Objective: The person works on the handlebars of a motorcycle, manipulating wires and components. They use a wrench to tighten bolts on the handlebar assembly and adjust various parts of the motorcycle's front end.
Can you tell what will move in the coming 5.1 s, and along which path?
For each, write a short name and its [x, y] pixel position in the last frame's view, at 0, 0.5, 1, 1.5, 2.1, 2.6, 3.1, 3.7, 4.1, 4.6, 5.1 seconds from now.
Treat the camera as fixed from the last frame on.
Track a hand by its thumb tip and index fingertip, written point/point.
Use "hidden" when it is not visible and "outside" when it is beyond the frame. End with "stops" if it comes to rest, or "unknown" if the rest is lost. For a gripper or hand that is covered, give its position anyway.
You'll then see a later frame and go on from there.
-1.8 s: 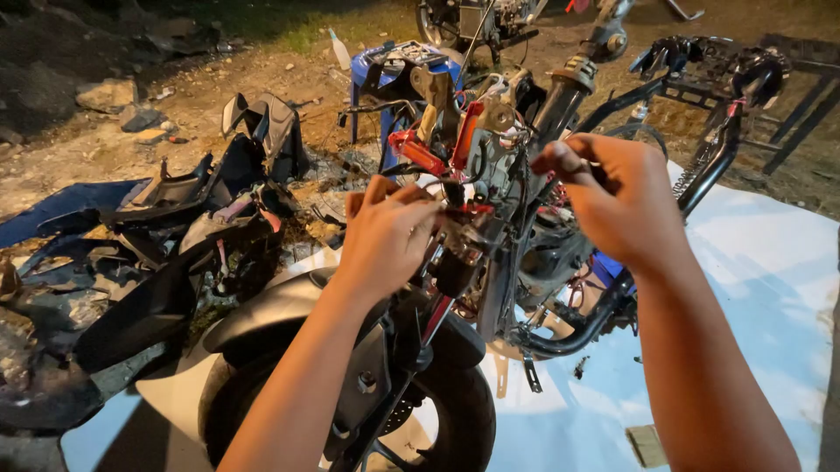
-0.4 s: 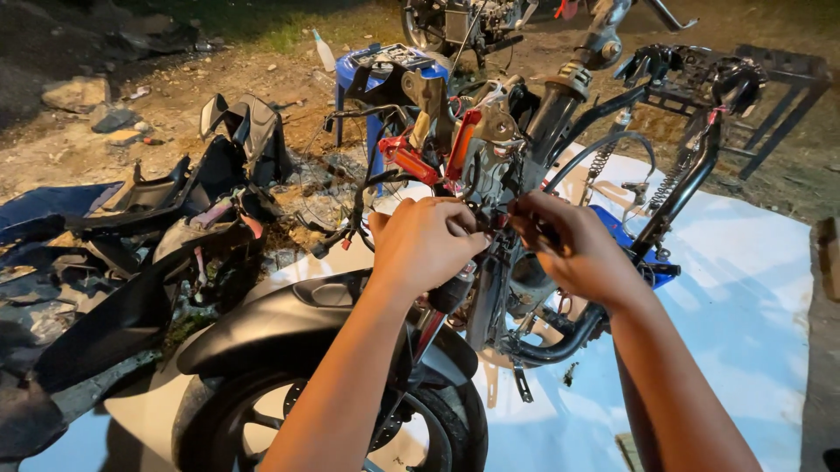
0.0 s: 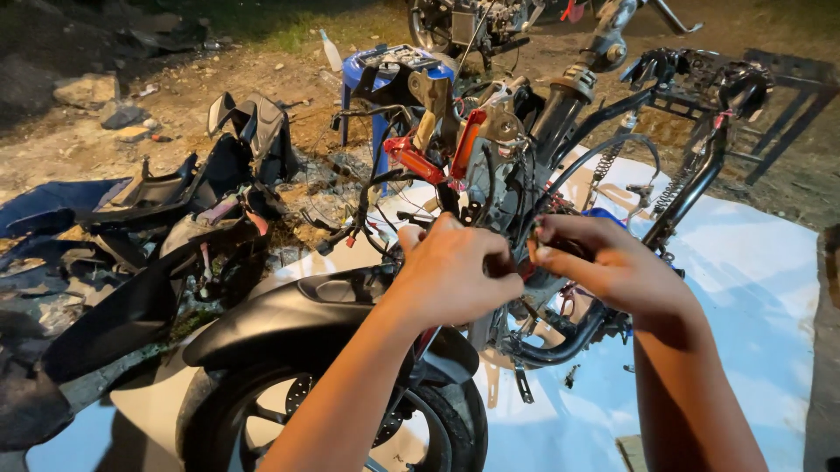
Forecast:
black cable with red wire ends: [520, 270] [522, 234] [492, 129] outside outside outside [503, 12] [483, 37] [478, 45] [489, 70] [498, 70]
piece of red tape: hidden [538, 226] [521, 120] [492, 6] outside outside [514, 46] [491, 66] [496, 62] [515, 77] [521, 77]
left hand: [517, 291]/[502, 280] [514, 232]/[512, 241] [476, 212]/[495, 179] [457, 104]/[475, 56] outside outside [492, 10]/outside [495, 11]/[494, 17] [480, 22]/[474, 22] [468, 37]/[473, 64] [493, 51]/[496, 52]
right hand: [544, 256]/[535, 242] [569, 188]/[563, 185] [534, 122]/[509, 77] [507, 161]/[508, 148] [520, 177]/[514, 164] [579, 128]/[576, 109] [535, 44]/[520, 55] [503, 92]/[501, 115] [518, 87]/[511, 107] [520, 89]/[508, 73] [540, 91]/[559, 65]

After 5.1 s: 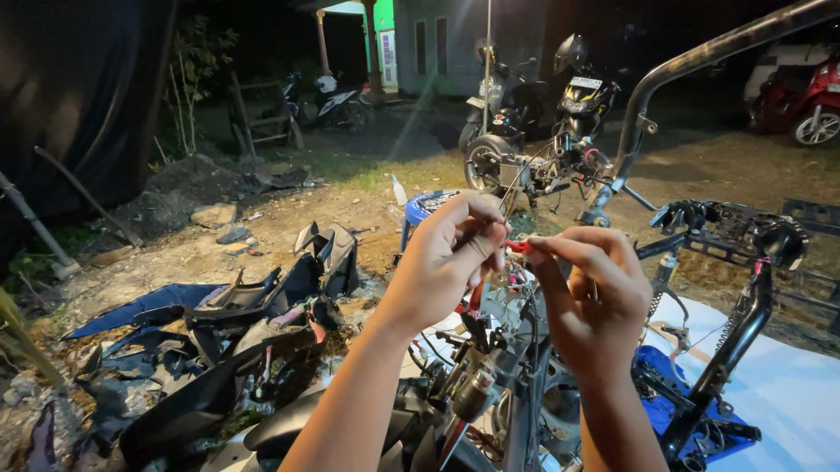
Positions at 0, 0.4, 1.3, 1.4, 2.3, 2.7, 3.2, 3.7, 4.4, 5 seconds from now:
black cable with red wire ends: [504, 240] [503, 241] [464, 228] [457, 253] [471, 298] [460, 298] [450, 302] [452, 303] [454, 293] [460, 300]
piece of red tape: [520, 245] [511, 266] [505, 284] [491, 288] [53, 256] hidden hidden hidden hidden hidden
left hand: [499, 229]/[502, 229] [507, 222]/[510, 221] [475, 241]/[463, 211] [475, 278]/[441, 216] [51, 277]/[54, 275] [232, 277]/[154, 235] [438, 309]/[447, 287] [439, 306]/[437, 290] [447, 306]/[445, 298] [450, 300]/[450, 296]
right hand: [534, 254]/[546, 239] [522, 285]/[523, 279] [520, 297]/[516, 277] [510, 301]/[509, 280] [507, 284]/[513, 256] [479, 295]/[475, 278] [470, 307]/[468, 294] [471, 296]/[474, 293] [468, 305]/[468, 288] [473, 300]/[474, 297]

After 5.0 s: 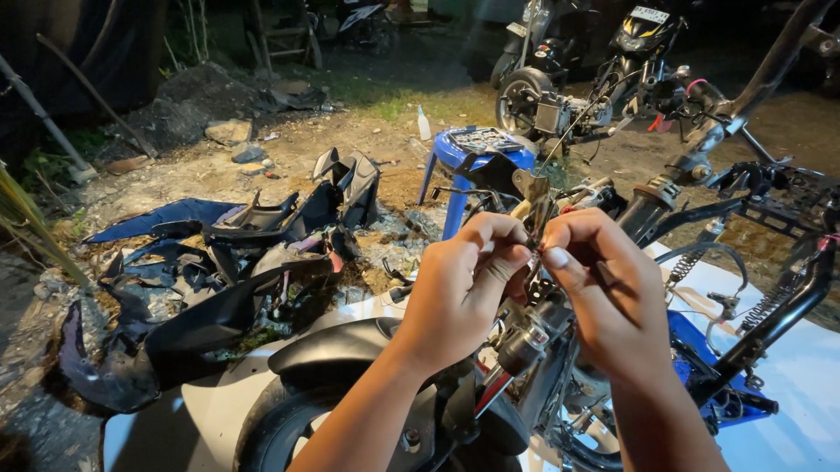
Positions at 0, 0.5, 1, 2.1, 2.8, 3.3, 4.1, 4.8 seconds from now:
black cable with red wire ends: [533, 252] [539, 256] [532, 249] [494, 231] [508, 239] [504, 232] stops
small metal cutter blade: hidden [611, 254] hidden [566, 253] [535, 245] [524, 247] [521, 252] [527, 247]
left hand: [521, 250]/[520, 246] [520, 275]/[528, 265] [511, 274]/[516, 264] [497, 239]/[481, 225] [520, 256]/[506, 241] [498, 241]/[492, 232] [494, 247]/[492, 227] [508, 248]/[497, 221]
right hand: [550, 254]/[550, 250] [562, 246]/[549, 242] [557, 240]/[552, 234] [550, 264]/[541, 244] [521, 276]/[523, 248] [518, 276]/[519, 254] [515, 283]/[526, 244] [524, 276]/[541, 246]

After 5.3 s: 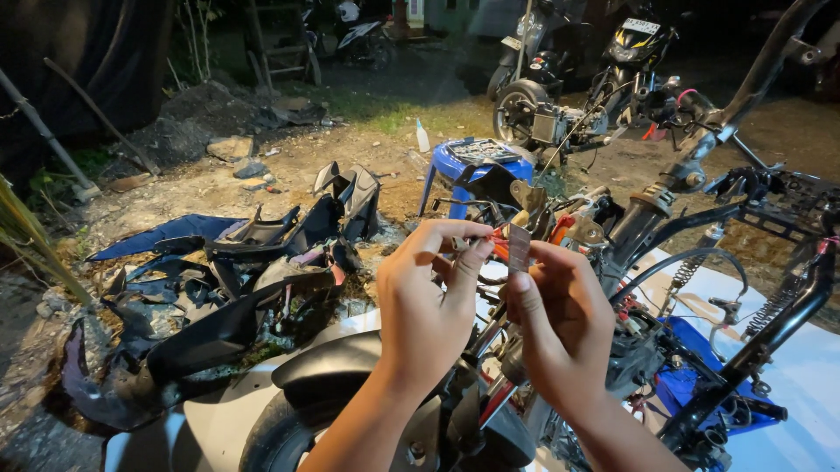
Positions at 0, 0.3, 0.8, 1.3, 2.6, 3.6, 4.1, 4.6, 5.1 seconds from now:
black cable with red wire ends: [493, 236] [497, 235] [501, 251] [484, 236] [538, 277] [435, 273] [467, 284] [455, 270] [480, 144]
small metal cutter blade: [518, 249] [521, 252] [518, 247] [540, 251] [627, 299] [616, 240] [617, 228] [596, 239] [610, 244]
left hand: [487, 238]/[484, 231] [492, 246]/[486, 240] [497, 252]/[496, 246] [471, 239]/[474, 232] [513, 292]/[519, 269] [445, 293]/[434, 256] [488, 310]/[485, 275] [486, 280]/[473, 214] [505, 193]/[486, 78]
right hand: [519, 279]/[527, 248] [522, 283]/[533, 257] [524, 273]/[526, 257] [544, 275]/[557, 254] [640, 276]/[663, 272] [622, 253]/[611, 247] [620, 239]/[612, 232] [606, 256]/[609, 250] [616, 258]/[613, 248]

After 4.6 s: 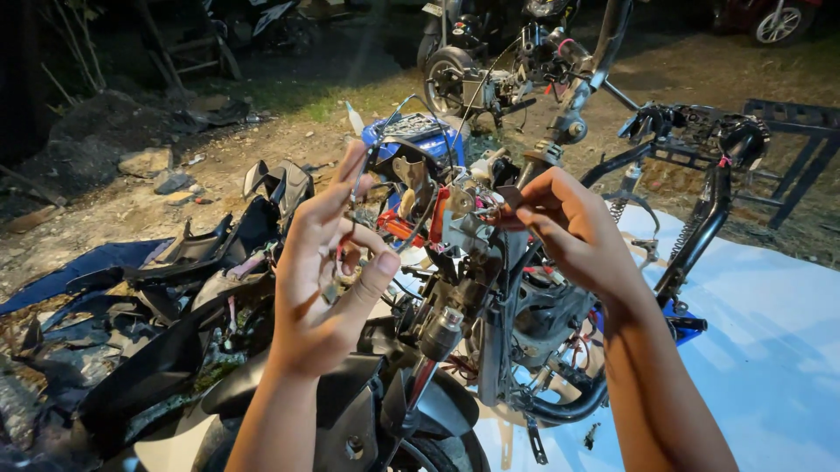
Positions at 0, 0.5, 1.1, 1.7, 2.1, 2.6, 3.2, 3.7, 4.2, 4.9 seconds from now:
black cable with red wire ends: [341, 252] [345, 111] [302, 55] [365, 4] [341, 74] [319, 136] [300, 189] [390, 363] [451, 353] [451, 353]
small metal cutter blade: [512, 198] [525, 201] [529, 205] [520, 215] [518, 212] [516, 209] [513, 212] [513, 211] [513, 208] [540, 212]
left hand: [392, 257]/[364, 189] [399, 163]/[353, 39] [330, 53]/[295, 74] [390, 30]/[427, 11] [462, 241]/[528, 287] [356, 173]/[382, 147] [314, 271]/[330, 258] [387, 332]/[401, 354] [476, 243]/[465, 206] [565, 361]/[587, 333]
right hand: [523, 214]/[526, 207] [533, 213]/[529, 204] [538, 216]/[533, 209] [531, 218]/[523, 215] [533, 220]/[515, 212] [527, 219]/[521, 215] [522, 219]/[519, 216] [522, 217]/[517, 215] [521, 215]/[518, 214] [548, 217]/[545, 213]

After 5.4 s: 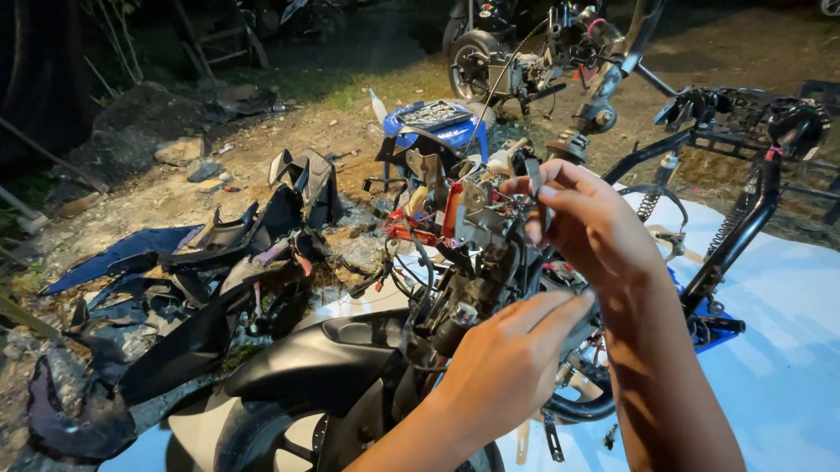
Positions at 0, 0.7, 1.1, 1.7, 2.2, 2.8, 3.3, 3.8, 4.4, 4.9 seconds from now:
small metal cutter blade: [534, 177] [517, 235] [520, 230] [526, 222] [530, 216] [590, 172] [583, 266] [549, 292] [575, 290] [592, 287]
left hand: [552, 351]/[587, 299] [426, 266]/[435, 181] [407, 261]/[425, 202] [419, 264]/[428, 208] [424, 265]/[426, 203] [423, 257]/[406, 179] [471, 359]/[485, 350] [541, 430]/[543, 406] [536, 343]/[522, 341] [528, 348]/[518, 343]
right hand: [544, 192]/[538, 184] [533, 243]/[519, 232] [539, 288]/[499, 245] [521, 263]/[516, 261] [566, 235]/[550, 215] [595, 187]/[593, 175] [595, 270]/[590, 267] [553, 291]/[552, 291] [579, 292]/[578, 288] [597, 290]/[594, 288]

